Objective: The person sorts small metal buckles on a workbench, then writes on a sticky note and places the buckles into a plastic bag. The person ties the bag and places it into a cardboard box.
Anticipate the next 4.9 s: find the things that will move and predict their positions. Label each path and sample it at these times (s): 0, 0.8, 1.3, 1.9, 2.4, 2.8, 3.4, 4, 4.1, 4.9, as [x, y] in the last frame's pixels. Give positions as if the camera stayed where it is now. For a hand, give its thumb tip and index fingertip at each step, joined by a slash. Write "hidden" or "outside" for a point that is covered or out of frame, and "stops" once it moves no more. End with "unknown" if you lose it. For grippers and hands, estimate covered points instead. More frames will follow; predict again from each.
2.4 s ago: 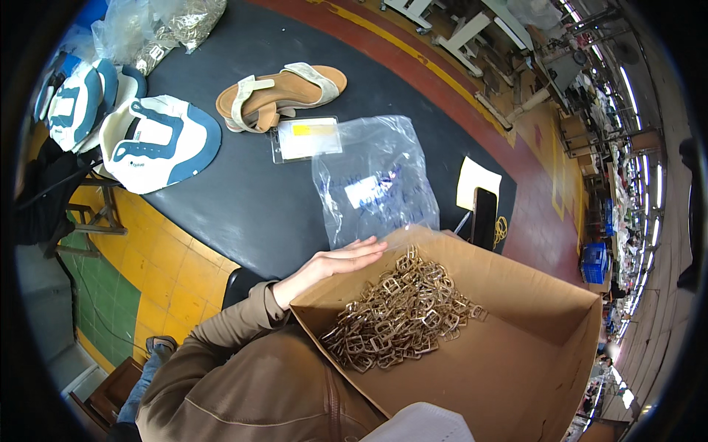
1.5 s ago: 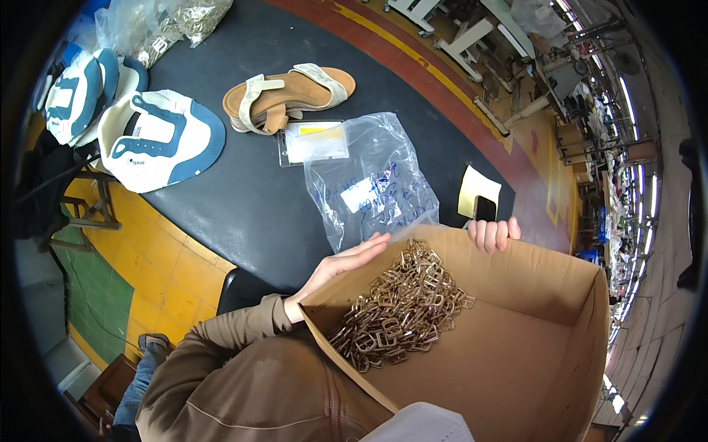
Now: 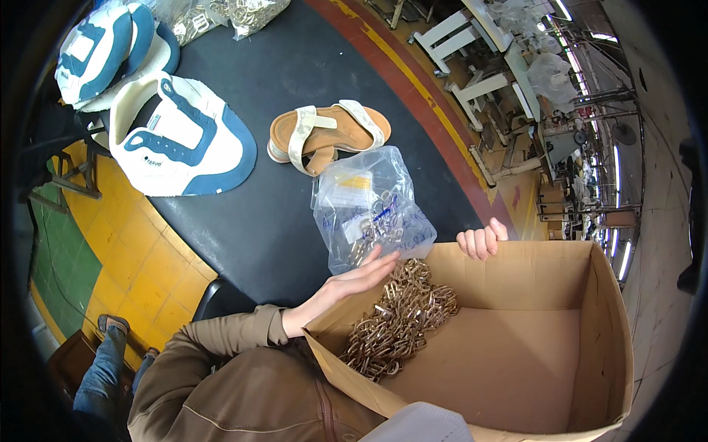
brown cardboard box: [481, 343] [471, 352] [466, 356] [480, 341] [479, 315] [455, 345] [474, 331] [490, 323] [487, 332] [491, 318]
clear plastic bag with blue writing: [373, 212] [369, 213] [371, 213] [376, 205] [375, 192] [373, 194] [370, 196] [374, 202] [373, 205] [370, 197]
pile of small metal buckles: [398, 316] [384, 315] [380, 320] [394, 314] [399, 293] [385, 299] [405, 300] [407, 301] [406, 308] [409, 294]
left hand: [373, 310]/[398, 268] [369, 291]/[397, 262] [372, 299]/[397, 268] [385, 272]/[419, 244] [384, 267]/[360, 281] [373, 248]/[380, 233] [375, 257]/[388, 230] [376, 255]/[376, 255] [376, 260]/[375, 258] [368, 252]/[366, 249]
right hand: [489, 218]/[489, 251] [437, 258]/[428, 259] [437, 266]/[432, 272] [450, 262]/[449, 269] [444, 238]/[443, 249] [542, 228]/[514, 269] [545, 204]/[534, 250] [515, 192]/[514, 232] [521, 190]/[517, 234] [514, 169]/[518, 214]

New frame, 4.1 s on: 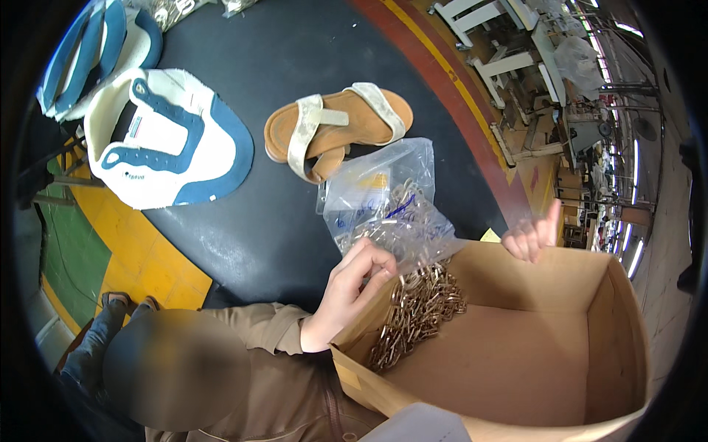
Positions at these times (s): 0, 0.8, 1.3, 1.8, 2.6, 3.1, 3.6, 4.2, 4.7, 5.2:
brown cardboard box: [498, 343] [504, 332] [469, 352] [465, 363] [465, 398] [476, 382] [500, 367] [508, 361] [504, 361] [510, 361]
clear plastic bag with blue writing: [389, 208] [386, 197] [388, 206] [386, 208] [371, 247] [370, 239] [368, 235] [368, 236] [365, 237] [364, 230]
pile of small metal buckles: [418, 309] [422, 298] [402, 305] [402, 311] [406, 341] [415, 339] [414, 318] [424, 322] [421, 316] [427, 315]
left hand: [389, 270]/[388, 268] [381, 259]/[379, 257] [374, 261]/[374, 254] [378, 263]/[375, 262] [378, 307]/[376, 301] [369, 293]/[368, 289] [359, 281]/[357, 281] [384, 301]/[382, 284] [356, 306]/[393, 264] [366, 297]/[418, 264]
right hand: [552, 194]/[542, 243] [547, 171]/[547, 223] [457, 259]/[450, 254] [468, 246]/[451, 247] [533, 254]/[494, 252] [562, 251]/[533, 308] [537, 215]/[520, 273] [533, 211]/[521, 269] [538, 211]/[520, 272] [559, 198]/[539, 265]

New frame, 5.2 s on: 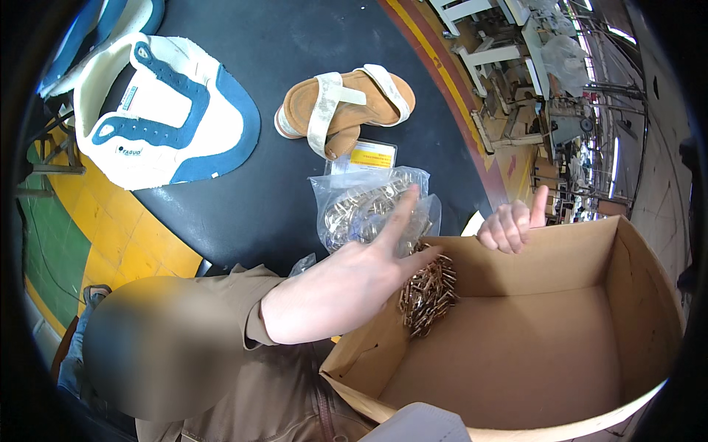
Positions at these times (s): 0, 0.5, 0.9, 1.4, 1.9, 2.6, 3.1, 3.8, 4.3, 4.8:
brown cardboard box: [507, 331] [502, 329] [504, 334] [514, 319] [524, 322] [535, 329] [532, 324] [528, 332] [525, 328] [527, 333]
clear plastic bag with blue writing: [374, 208] [370, 197] [372, 202] [370, 202] [364, 202] stops
pile of small metal buckles: [426, 291] [418, 284] [425, 292] [436, 282] [445, 286] [366, 212] [363, 208] stops
left hand: [378, 274]/[427, 240] [367, 253]/[401, 222] [390, 261]/[443, 226] [387, 272]/[456, 219] [392, 279]/[458, 221] [398, 286]/[465, 227] [396, 285]/[463, 225] [394, 286]/[463, 225] [395, 277]/[463, 217] [392, 277]/[461, 219]
right hand: [548, 183]/[530, 243] [533, 171]/[518, 233] [542, 173]/[527, 236] [542, 154]/[535, 219] [546, 153]/[537, 218] [571, 155]/[557, 224] [565, 151]/[556, 223] [579, 166]/[560, 231] [576, 170]/[556, 232] [587, 174]/[566, 236]

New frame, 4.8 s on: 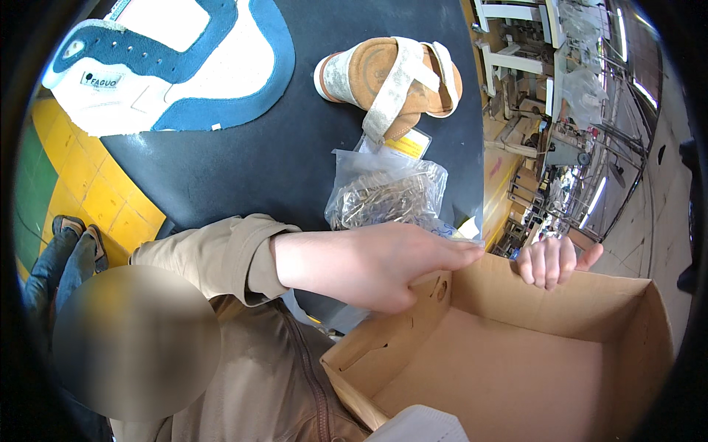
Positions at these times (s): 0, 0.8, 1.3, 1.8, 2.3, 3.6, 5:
brown cardboard box: [503, 356] [452, 386] [471, 393] [352, 406] [319, 357] [271, 292] [271, 292]
clear plastic bag with blue writing: [387, 191] [411, 248] [400, 229] [391, 213] [415, 251] [457, 251] [375, 310]
pile of small metal buckles: [385, 200] [413, 259] [399, 231] [391, 214] [415, 255] [446, 255] [375, 315]
left hand: [402, 285]/[486, 245] [375, 255]/[469, 228] [324, 271]/[367, 236] [320, 245]/[354, 235] [384, 253]/[391, 248] [489, 254]/[501, 262] [392, 310]/[427, 263]
right hand: [599, 237]/[561, 280] [502, 414]/[475, 410] outside/[432, 436] [386, 441]/[376, 441] [372, 379]/[353, 388] [479, 253]/[469, 238] [403, 298]/[428, 290]

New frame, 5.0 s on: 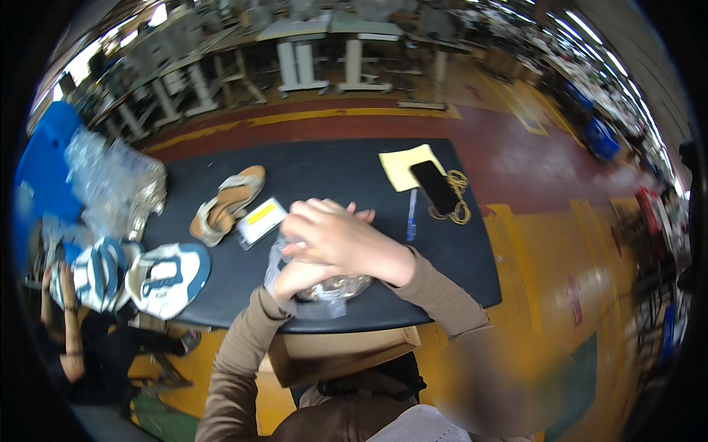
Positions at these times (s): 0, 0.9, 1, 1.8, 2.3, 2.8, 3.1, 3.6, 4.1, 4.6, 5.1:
clear plastic bag with blue writing: [321, 284] [329, 270] [332, 269] [322, 271] [325, 275] [323, 277] [323, 276] [321, 277] [321, 284] [327, 273] [330, 272]
pile of small metal buckles: [334, 287] [345, 276] [348, 275] [340, 279] [343, 283] [340, 289] [338, 290] [340, 287] [327, 295] [326, 283] [331, 286]
yellow rubber band: [460, 214] [459, 216] [460, 213] [358, 230] [360, 236] [357, 256] [350, 275] hidden hidden hidden [303, 277]
left hand: [351, 272]/[347, 223] [313, 251]/[323, 269] [316, 253]/[325, 268] [338, 247]/[347, 248] [347, 256]/[347, 262] [352, 261]/[350, 260] [351, 258]/[351, 259] [330, 254]/[339, 244] [318, 261]/[306, 207] [258, 261]/[275, 237] [283, 284]/[280, 300]
right hand: [292, 259]/[295, 238] [455, 222]/[458, 221] [458, 220]/[460, 220] [362, 226]/[352, 205] [389, 206]/[390, 224] [360, 270]/[365, 267] [367, 284]/[350, 278] [327, 273]/[318, 208] [300, 291]/[294, 276] [328, 249]/[322, 239] [363, 238]/[357, 239]

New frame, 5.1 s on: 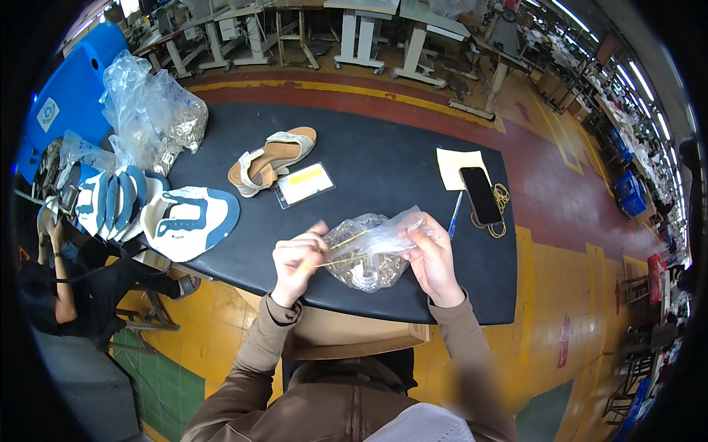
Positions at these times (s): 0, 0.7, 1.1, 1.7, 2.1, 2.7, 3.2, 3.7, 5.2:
clear plastic bag with blue writing: [371, 251] [360, 255] [361, 258] [365, 254] [355, 261] [359, 260] [366, 261] stops
pile of small metal buckles: [368, 265] [355, 264] [368, 274] [360, 271] [357, 278] [363, 278] [368, 275] [368, 274] [369, 269]
yellow rubber band: [345, 250] [343, 233] [372, 235] [366, 246] [375, 253] [388, 263] [399, 271] [407, 255] hidden
left hand: [321, 252]/[311, 267] [314, 218]/[307, 186] [388, 277]/[397, 230] [372, 258]/[382, 249] [383, 282]/[397, 247] [378, 291]/[388, 267] [386, 276]/[387, 260] [362, 276]/[372, 260] [379, 293]/[372, 245]
right hand: [412, 225]/[405, 225] [412, 269]/[414, 275] [398, 250]/[388, 255] [375, 278]/[373, 273] [387, 270]/[368, 273] [382, 276]/[373, 273] [413, 290]/[434, 285] [400, 255]/[396, 223] [391, 273]/[401, 247]

